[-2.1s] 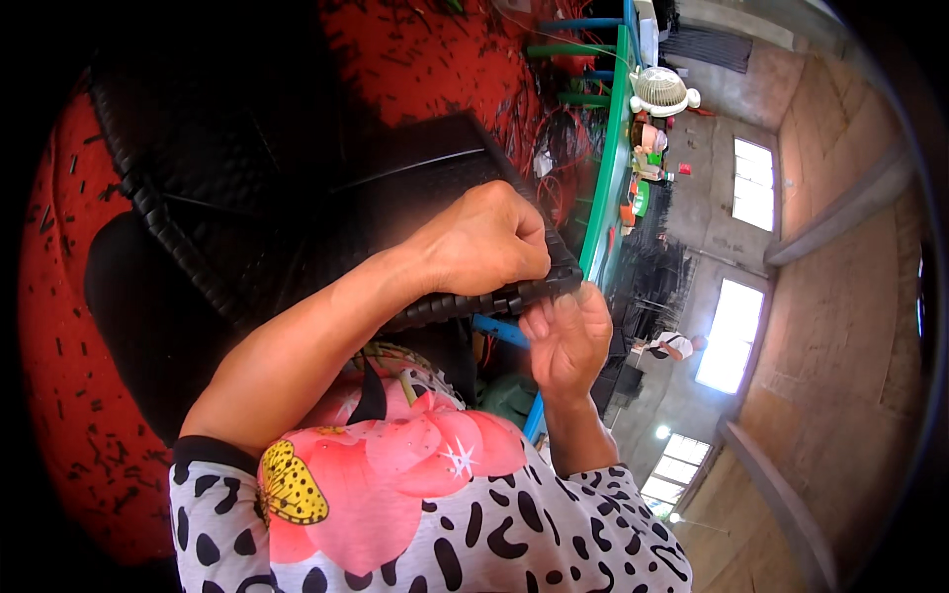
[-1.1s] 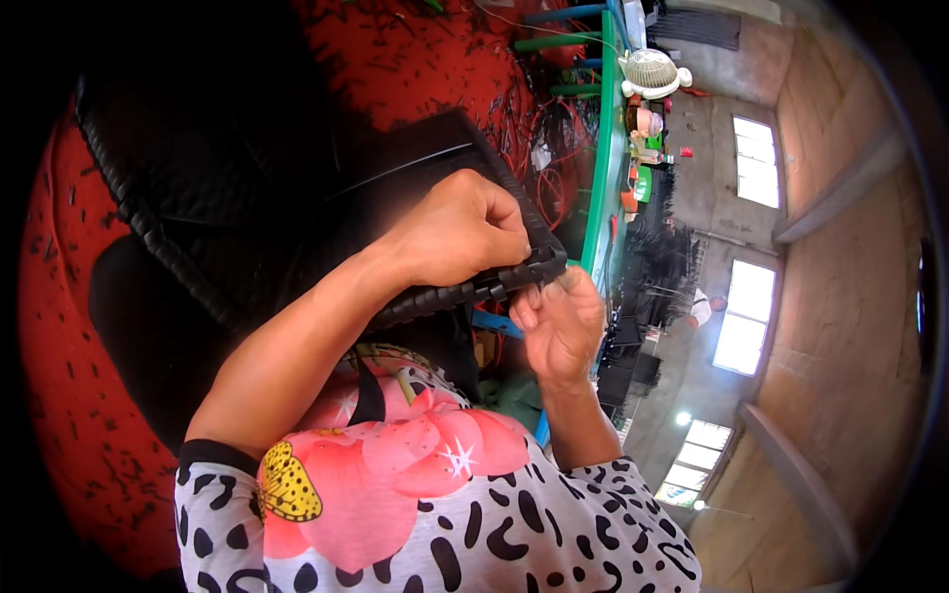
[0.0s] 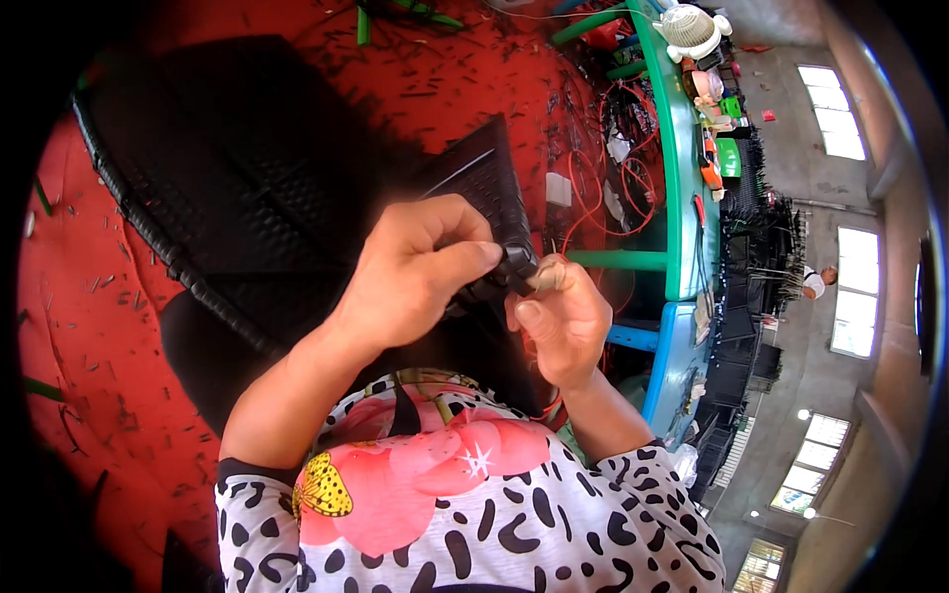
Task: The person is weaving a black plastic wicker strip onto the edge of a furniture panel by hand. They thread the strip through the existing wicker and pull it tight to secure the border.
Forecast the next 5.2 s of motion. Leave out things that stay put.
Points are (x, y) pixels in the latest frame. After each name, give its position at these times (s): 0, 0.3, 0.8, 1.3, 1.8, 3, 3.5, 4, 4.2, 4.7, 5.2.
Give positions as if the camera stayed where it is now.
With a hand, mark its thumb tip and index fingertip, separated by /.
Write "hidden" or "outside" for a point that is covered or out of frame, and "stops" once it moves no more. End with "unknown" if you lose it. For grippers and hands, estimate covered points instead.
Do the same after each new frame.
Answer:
black woven wicker furniture panel: (304, 200) (296, 201) (289, 203) (320, 184) (427, 174) (298, 237) (278, 239) (272, 230) (275, 230) (274, 230) (261, 228)
black plastic wicker strip: (519, 279) (502, 268) (497, 275) (447, 275) (399, 242) (465, 254) (474, 253) (482, 258) stops
left hand: (483, 252)/(476, 261) (463, 242)/(461, 247) (468, 253)/(465, 248) (401, 236)/(410, 231) (364, 200)/(377, 195) (411, 212)/(425, 207) (434, 235)/(447, 217) (450, 234)/(458, 219) (449, 238)/(456, 221) (444, 226)/(455, 211) (468, 216)/(464, 224)
right hand: (517, 297)/(530, 291) (489, 281)/(507, 286) (486, 291)/(512, 293) (445, 289)/(462, 281) (417, 277)/(444, 257) (489, 262)/(505, 259) (477, 265)/(492, 266) (485, 276)/(496, 276) (488, 279)/(499, 279) (483, 274)/(492, 275) (483, 270)/(493, 279)

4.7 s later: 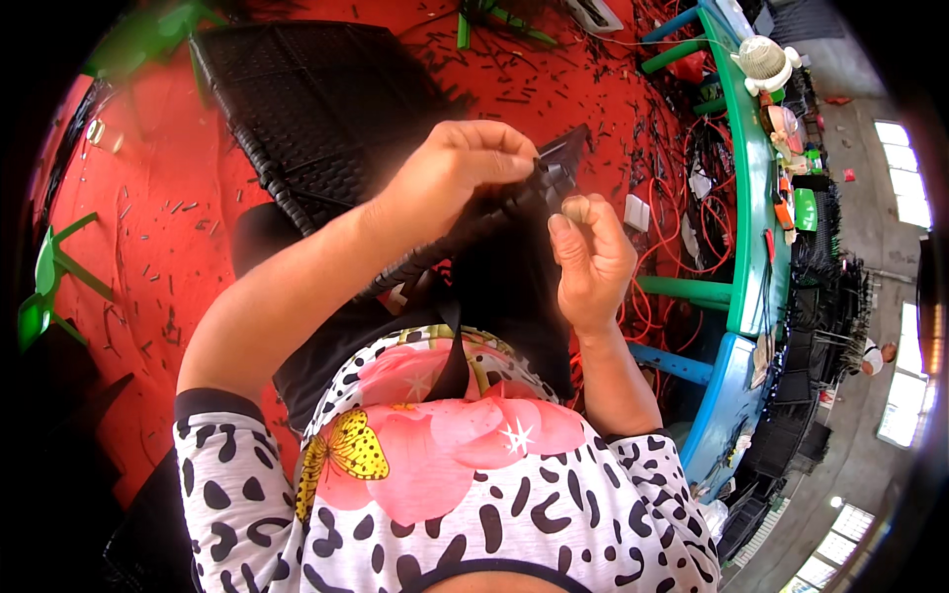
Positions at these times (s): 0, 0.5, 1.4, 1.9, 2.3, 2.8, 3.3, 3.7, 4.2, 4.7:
black woven wicker furniture panel: (371, 133) (360, 128) (363, 135) (361, 134) (361, 136) (362, 137) (365, 140) (412, 135) (482, 138) (428, 122)
black plastic wicker strip: (553, 194) (555, 194) (554, 198) (553, 198) (557, 202) (550, 205) (557, 210) (540, 219) (502, 225) (532, 223)
left hand: (521, 160)/(533, 152) (543, 151)/(539, 160) (541, 157)/(539, 163) (537, 161)/(540, 169) (545, 179)/(536, 180) (540, 167)/(542, 170) (536, 155)/(547, 166) (516, 152)/(528, 164) (474, 230)/(513, 198) (478, 189)/(493, 169)
right hand: (550, 213)/(558, 217) (551, 207)/(559, 221) (551, 217)/(558, 225) (548, 219)/(555, 232) (538, 223)/(556, 228) (542, 219)/(553, 218) (539, 233)/(567, 235) (527, 220)/(546, 215) (497, 242)/(525, 235) (535, 269)/(556, 236)

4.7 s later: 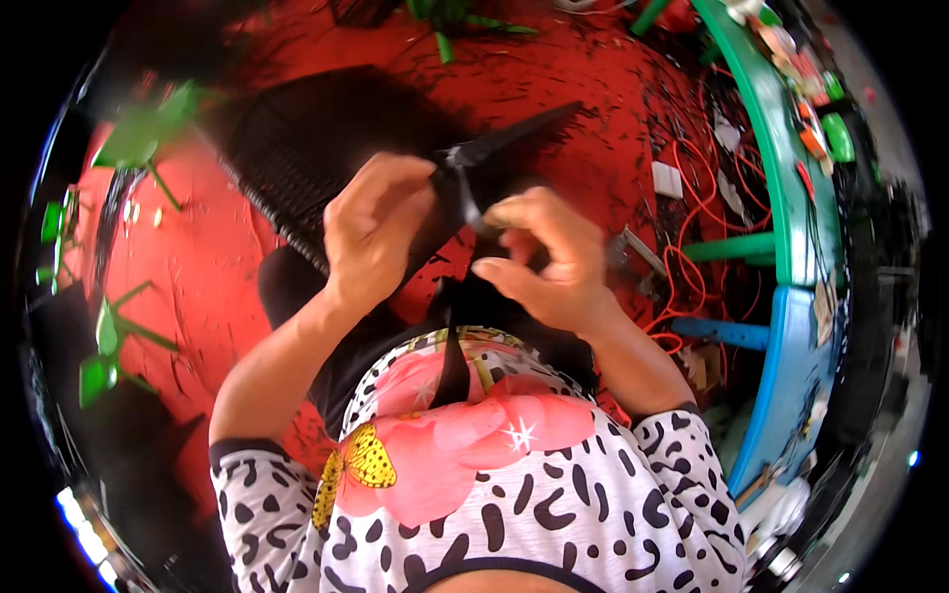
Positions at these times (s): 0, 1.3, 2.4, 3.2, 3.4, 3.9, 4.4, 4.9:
black woven wicker furniture panel: (353, 151) (344, 208) (362, 204) (359, 196) (357, 194) (350, 188) (357, 205) (360, 212)
black plastic wicker strip: (472, 211) (523, 203) (518, 197) (506, 232) (501, 237) (482, 234) (498, 240) (501, 237)
left hand: (419, 194)/(426, 171) (500, 190)/(502, 185) (492, 178)/(503, 161) (475, 204)/(483, 198) (470, 205)/(479, 198) (464, 210)/(474, 205) (481, 206)/(489, 203) (480, 196)/(493, 201)
right hand: (481, 254)/(491, 216) (486, 145)/(479, 148) (512, 143)/(495, 128) (514, 175)/(495, 139) (518, 186)/(495, 148) (478, 175)/(468, 168) (483, 183)/(483, 184) (493, 187)/(507, 179)

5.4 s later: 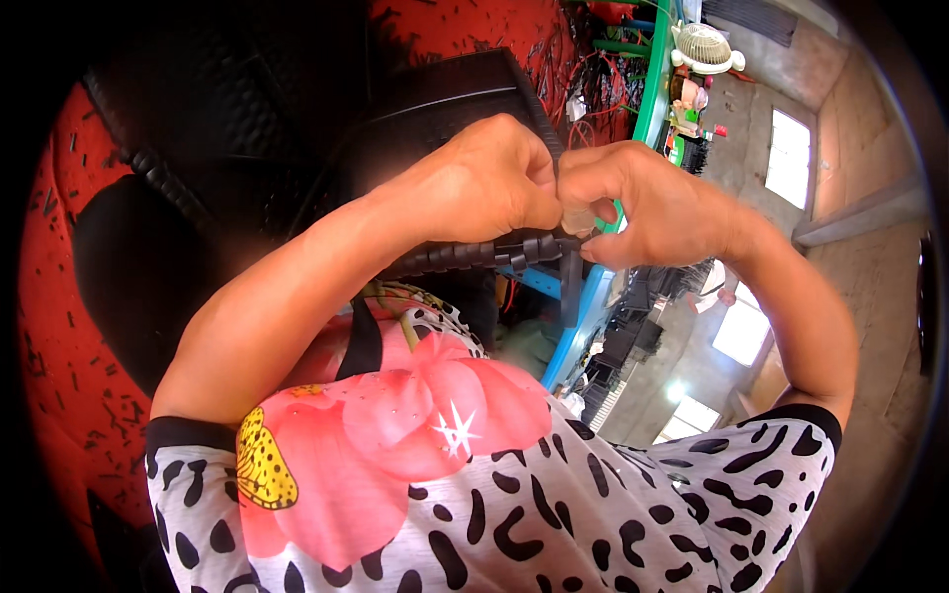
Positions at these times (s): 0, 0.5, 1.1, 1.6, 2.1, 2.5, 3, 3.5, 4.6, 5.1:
black woven wicker furniture panel: (304, 141) (308, 150) (320, 148) (332, 141) (336, 119) (336, 101) (343, 98) (362, 93) (392, 110) (504, 138)
black plastic wicker strip: (571, 279) (569, 291) (567, 294) (568, 287) (555, 267) (540, 249) (523, 236) (521, 235) (516, 253) (551, 238)
left hand: (547, 209)/(528, 207) (549, 224)/(531, 224) (546, 236)/(523, 234) (539, 232)/(525, 230) (534, 233)/(550, 233) (536, 214)/(537, 217) (522, 204)/(523, 199) (527, 208)/(515, 212) (494, 202)/(491, 198) (558, 193)/(554, 193)
right hand: (594, 244)/(590, 221) (588, 262)/(592, 255) (577, 267)/(601, 245) (558, 299)/(573, 285) (540, 281)/(555, 274) (531, 260)/(539, 263) (517, 246)/(520, 249) (512, 243)/(515, 245) (537, 229)/(539, 213) (542, 262)/(573, 242)

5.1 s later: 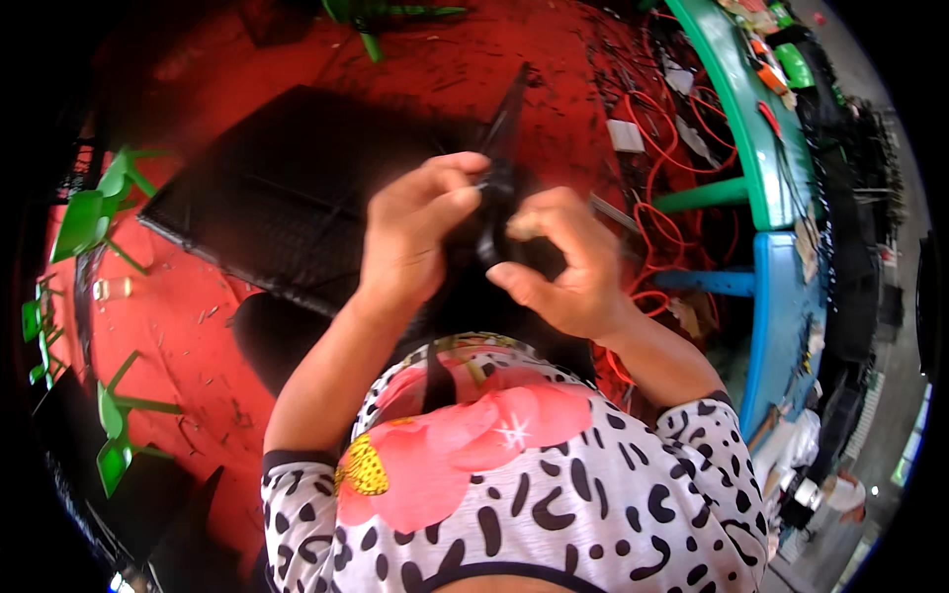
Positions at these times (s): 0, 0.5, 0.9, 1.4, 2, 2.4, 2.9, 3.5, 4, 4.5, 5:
black woven wicker furniture panel: (338, 208) (353, 203) (333, 215) (322, 209) stops
black plastic wicker strip: (491, 237) (561, 191) (539, 167) (546, 169) (554, 163) (551, 167) (555, 178) (547, 168) (554, 181) (548, 163) (566, 190)
left hand: (467, 192)/(465, 194) (508, 153)/(516, 144) (506, 144)/(514, 139) (516, 151)/(522, 141) (525, 168)/(516, 162) (518, 143)/(524, 142) (492, 132)/(511, 138) (493, 128)/(516, 129) (494, 134)/(517, 135) (489, 143)/(512, 137) (495, 148)/(515, 143)
right hand: (500, 265)/(517, 226) (563, 191)/(571, 177) (549, 171)/(554, 167) (544, 180)/(555, 170) (551, 180)/(562, 138) (554, 177)/(560, 169) (565, 183)/(576, 182) (556, 175)/(566, 177) (553, 179)/(565, 179) (562, 164)/(571, 163) (558, 134)/(570, 112)

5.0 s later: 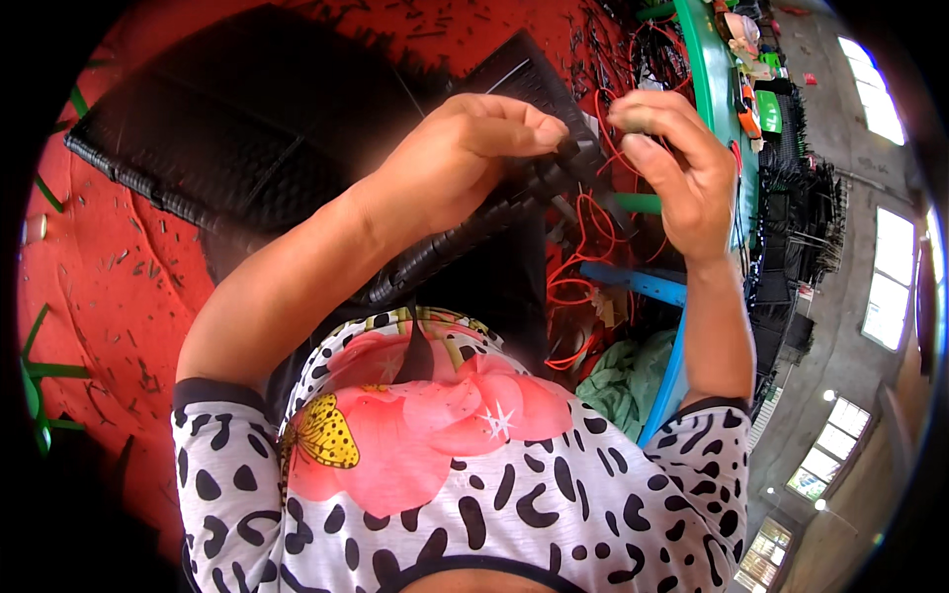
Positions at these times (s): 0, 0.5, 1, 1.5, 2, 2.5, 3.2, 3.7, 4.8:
black woven wicker furniture panel: (311, 142) (311, 142) (311, 140) (312, 143) (308, 145) (305, 142) (301, 144) (302, 148) (305, 165)
black plastic wicker strip: (605, 200) (594, 183) (587, 178) (579, 162) (588, 172) (573, 164) (586, 171) (537, 124) hidden
left hand: (547, 132)/(564, 132) (543, 151)/(558, 136) (555, 147)/(558, 137) (547, 135)/(555, 127) (551, 148)/(561, 125) (534, 118)/(552, 119) (523, 138)/(493, 124) (522, 136)/(524, 128) (512, 103)/(521, 88)
right hand: (618, 144)/(633, 126) (598, 193)/(614, 186) (589, 187)/(601, 186) (577, 170)/(594, 177) (593, 180)/(607, 175) (576, 169)/(597, 172) (567, 134)/(567, 125) (572, 113)/(581, 102) (554, 96)/(560, 89)

